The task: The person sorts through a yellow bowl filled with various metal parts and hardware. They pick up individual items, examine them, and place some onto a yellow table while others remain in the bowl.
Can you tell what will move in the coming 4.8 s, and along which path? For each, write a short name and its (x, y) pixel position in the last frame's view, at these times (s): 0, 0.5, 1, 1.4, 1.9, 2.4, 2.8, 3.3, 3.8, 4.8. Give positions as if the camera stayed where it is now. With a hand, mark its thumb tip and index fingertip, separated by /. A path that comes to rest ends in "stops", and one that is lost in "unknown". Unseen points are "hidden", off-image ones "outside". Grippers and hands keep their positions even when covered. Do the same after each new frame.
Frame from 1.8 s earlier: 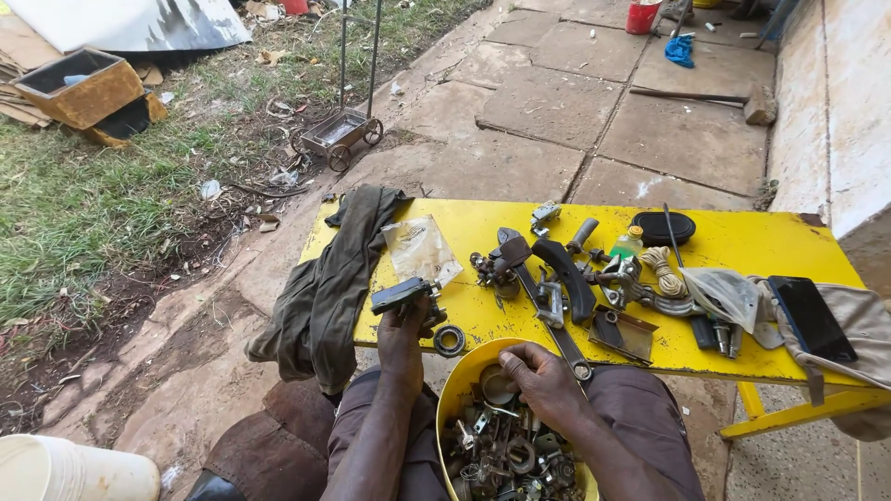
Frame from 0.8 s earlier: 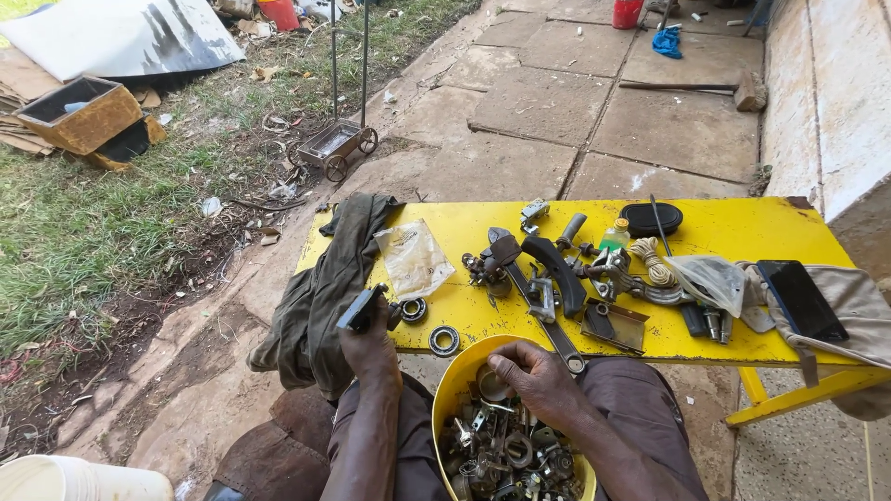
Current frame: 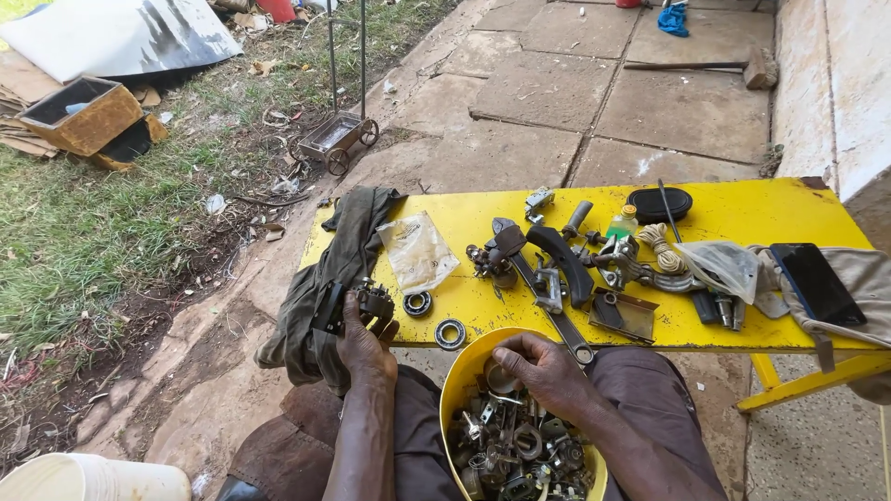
dark metal bracket with rollers: (351, 308) (370, 302) (372, 300) (366, 300) (369, 301) (418, 318) (463, 336) (452, 337) (433, 337) (409, 302)
steel ball bearing: (418, 302) (418, 302) (418, 302) (414, 309) (416, 311) (462, 337) hidden hidden hidden hidden
left hand: (350, 295)/(351, 302) (374, 286)/(360, 308) (378, 287)/(363, 301) (368, 290)/(363, 299) (373, 294)/(362, 292) (423, 310)/(423, 306) (476, 336)/(469, 332) (465, 337)/(460, 321) (442, 336)/(432, 316) (420, 297)/(404, 311)
right hand: (498, 353)/(493, 356) (497, 356)/(492, 357) (495, 356)/(489, 356) (495, 355)/(491, 355) (491, 358)/(489, 357) (518, 331)/(506, 331) (541, 318)/(529, 310) (539, 318)/(529, 310) (525, 328)/(519, 321) (514, 329)/(508, 329)

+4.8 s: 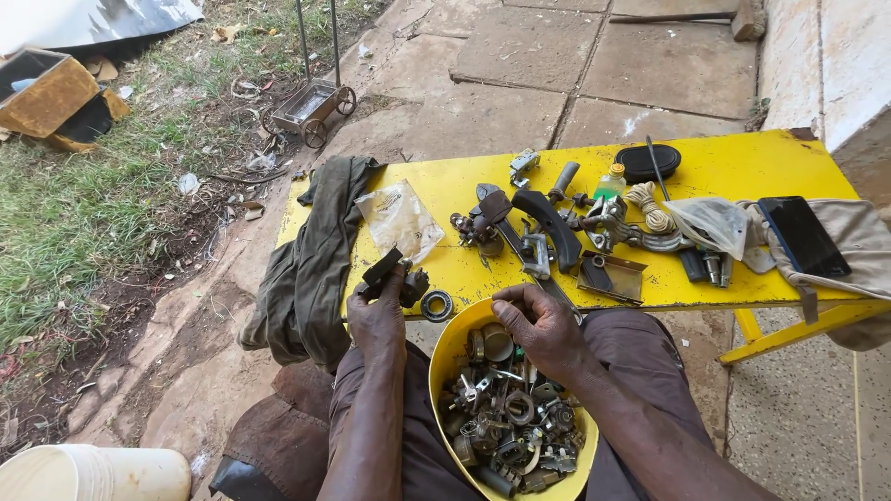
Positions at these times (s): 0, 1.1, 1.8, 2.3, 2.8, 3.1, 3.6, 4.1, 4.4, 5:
dark metal bracket with rollers: (390, 276) (395, 273) (455, 314) (452, 319) (473, 335) (472, 337) (498, 362) stops
left hand: (401, 270)/(386, 285) (401, 261)/(384, 273) (471, 316)/(448, 317) (466, 320)/(450, 318) (493, 338)/(458, 325) (497, 337)/(464, 332) (448, 332)/(450, 318) (445, 334)/(443, 324) stops
right hand: (499, 299)/(493, 298) (499, 299)/(493, 299) (538, 280)/(533, 277) (533, 281)/(529, 280) (524, 289)/(518, 288) (492, 327)/(491, 319) (514, 331)/(513, 332) (514, 328)/(506, 310) (522, 335)/(516, 317) (527, 331)/(525, 311)

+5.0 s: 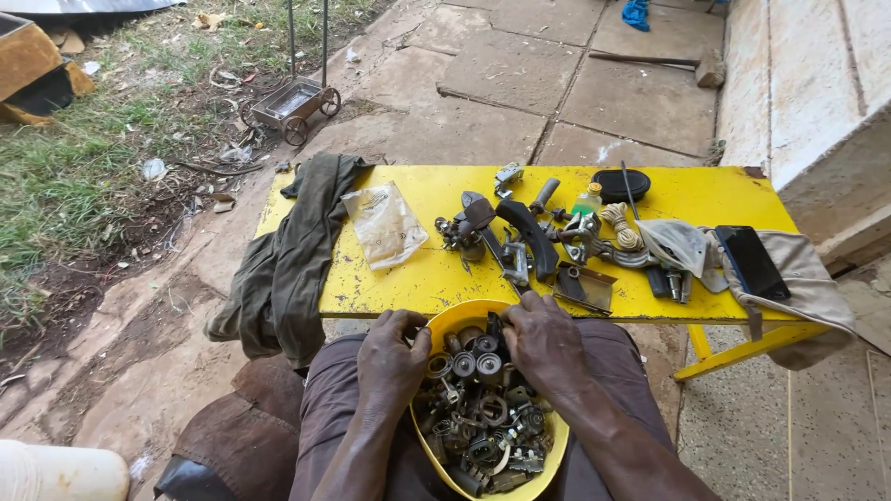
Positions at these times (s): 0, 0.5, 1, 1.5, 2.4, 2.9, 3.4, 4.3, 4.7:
left hand: (427, 330)/(424, 325) (478, 376)/(454, 350) (481, 372)/(458, 345) (472, 362)/(464, 335) (454, 379)/(471, 352) (464, 373)/(464, 348) (462, 373)/(468, 355) (457, 370)/(463, 355) (455, 369)/(464, 357)
right hand: (505, 334)/(504, 315) (488, 338)/(488, 329) (477, 374)/(478, 346) (484, 354)/(486, 325) (497, 366)/(481, 324) (499, 371)/(485, 347) (481, 387)/(467, 355) (481, 373)/(481, 370) (474, 373)/(473, 365)

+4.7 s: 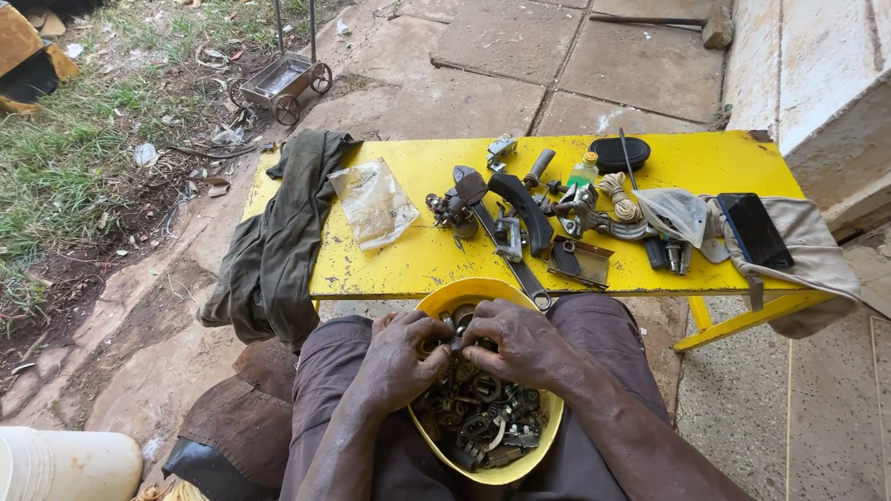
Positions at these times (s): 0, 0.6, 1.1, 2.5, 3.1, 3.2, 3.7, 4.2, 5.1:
knobby metal fitting: (450, 213) (450, 213) (450, 213) (450, 213) (450, 213) (450, 213) (450, 213) (450, 213) (449, 232)
left hand: (445, 348)/(454, 335) (445, 347)/(454, 334) (446, 344)/(456, 334) (439, 337)/(449, 320) (404, 316)/(410, 295) (401, 315)/(406, 294) (417, 315)/(418, 300) (439, 267)/(431, 233) (472, 246)/(449, 225)
right hand: (464, 351)/(463, 344) (483, 343)/(478, 336) (459, 335)/(464, 328) (465, 338)/(458, 335) (466, 333)/(454, 314) (463, 334)/(453, 312) (478, 314)/(469, 307) (514, 260)/(507, 253) (529, 253)/(522, 246)

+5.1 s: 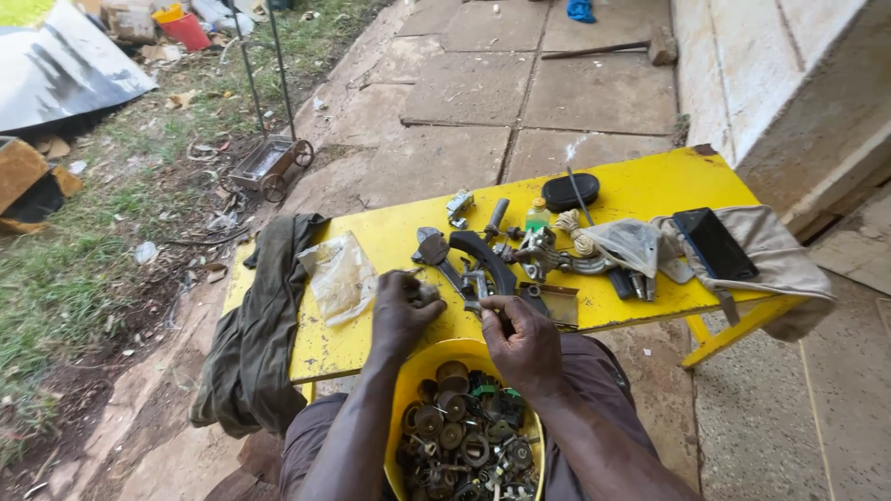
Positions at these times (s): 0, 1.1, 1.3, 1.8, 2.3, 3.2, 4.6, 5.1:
yellow bowl of metal parts: (466, 429) (476, 445) (476, 441) (438, 418) (401, 364) (378, 350) (314, 310) (314, 310)
knobby metal fitting: (422, 294) (507, 414) (507, 414) (507, 414) (507, 414) (507, 414) hidden hidden
small stained clear plastic bag: (340, 277) (340, 277) (340, 277) (340, 277) (340, 277) (285, 296) (347, 359) (271, 282)
left hand: (444, 305)/(419, 288) (409, 390)/(401, 390) (400, 391)/(399, 397) (355, 393)/(357, 407) (278, 284)/(299, 318) (243, 301)/(240, 298) (311, 353)/(282, 316) (276, 335)/(273, 283)
right hand: (490, 309)/(482, 303) (487, 349)/(495, 330) (514, 374)/(520, 358) (495, 365)/(490, 333) (454, 291)/(458, 272) (422, 257)/(429, 251) (395, 347)/(407, 284) (463, 291)/(468, 263)

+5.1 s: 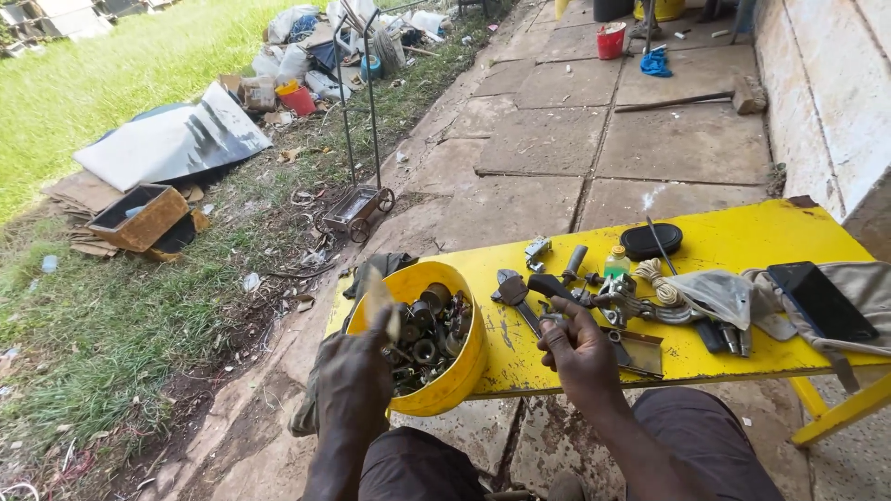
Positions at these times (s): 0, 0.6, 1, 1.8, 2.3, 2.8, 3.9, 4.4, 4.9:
small stained clear plastic bag: (381, 306) (426, 358) (426, 360) (427, 362) (427, 362) (427, 362) hidden hidden hidden
silver metal bracket: (555, 331) (555, 331) (555, 331) (501, 329) (408, 343) (415, 360) hidden hidden hidden
curved black piece: (553, 291) (553, 291) (553, 291) (553, 291) (553, 291) (556, 292) (402, 370) (428, 378) (428, 378)
dark metal sleeve ring: hidden hidden hidden hidden hidden hidden (510, 336) (479, 329) (442, 321)
left hand: (381, 352)/(385, 306) (467, 376)/(464, 359) (469, 368)/(462, 369) (450, 374)/(423, 337) (415, 362)/(410, 338) (365, 335)/(359, 316) (334, 348)/(357, 334) (383, 335)/(403, 348) (380, 334)/(393, 346)
right hand: (547, 326)/(551, 301) (575, 309)/(571, 295) (594, 312)/(593, 304) (533, 345)/(529, 323) (521, 336)/(515, 326) (569, 320)/(581, 301) (420, 359)/(451, 362) (503, 327)/(502, 303) (440, 336)/(440, 304)

